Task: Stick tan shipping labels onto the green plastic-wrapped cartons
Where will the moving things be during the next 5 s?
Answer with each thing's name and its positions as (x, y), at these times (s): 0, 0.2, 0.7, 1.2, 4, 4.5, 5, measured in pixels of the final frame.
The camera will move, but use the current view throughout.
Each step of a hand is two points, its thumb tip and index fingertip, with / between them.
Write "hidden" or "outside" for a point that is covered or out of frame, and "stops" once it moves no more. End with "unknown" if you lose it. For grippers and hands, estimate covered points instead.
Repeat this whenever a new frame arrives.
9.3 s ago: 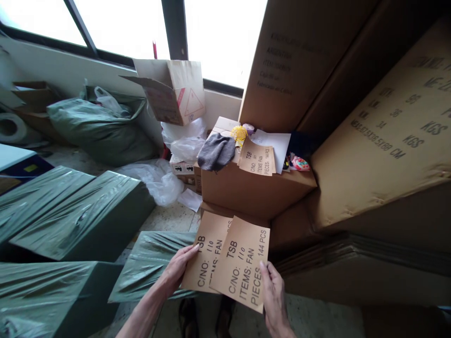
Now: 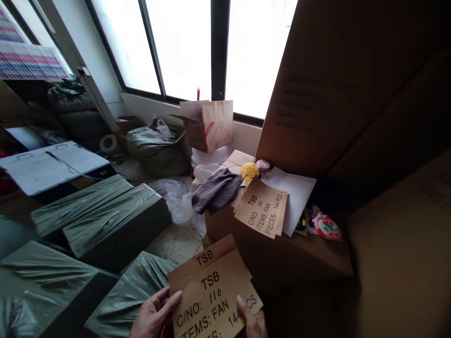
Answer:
tan shipping label: (210, 303) (211, 302) (210, 309) (205, 317) hidden hidden (178, 319)
tan shipping label: (208, 255) (209, 254) (207, 258) (202, 260) hidden hidden (178, 268)
tan shipping label: hidden (253, 301) (254, 301) (250, 302) (282, 178) (273, 194) (265, 209)

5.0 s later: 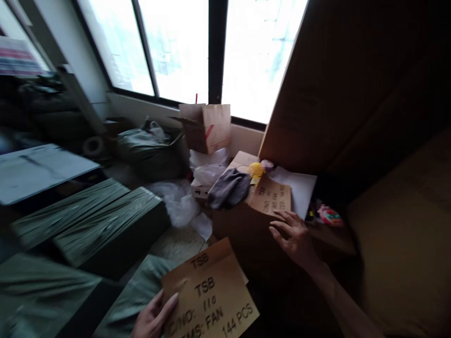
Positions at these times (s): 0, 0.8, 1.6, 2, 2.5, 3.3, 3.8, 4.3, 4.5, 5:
tan shipping label: (210, 308) outside outside outside outside outside outside outside outside outside
tan shipping label: (202, 263) (157, 299) (149, 302) (144, 307) (141, 306) (137, 309) (136, 310) (136, 311) (135, 312) (140, 314)
left hand: (175, 300)/(175, 290) outside/(130, 324) outside outside outside outside outside outside outside outside
right hand: (267, 233)/(265, 227) (197, 319)/(201, 320) (186, 323)/(189, 324) (183, 333)/(187, 320) (180, 329)/(184, 317) (177, 333)/(183, 319) (176, 335)/(182, 320) (176, 335)/(182, 321) (176, 334)/(182, 321) (180, 329)/(183, 333)

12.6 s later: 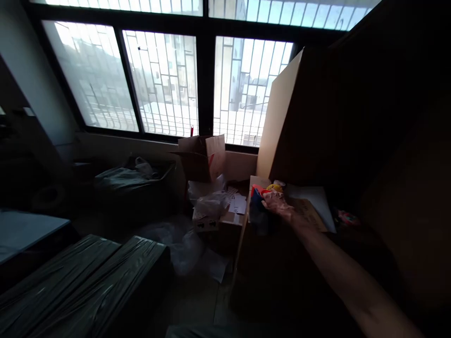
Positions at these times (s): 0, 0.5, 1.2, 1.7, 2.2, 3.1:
blue and orange tape dispenser: (261, 194) (271, 197) stops
right hand: (264, 200)/(267, 197) outside outside outside outside outside

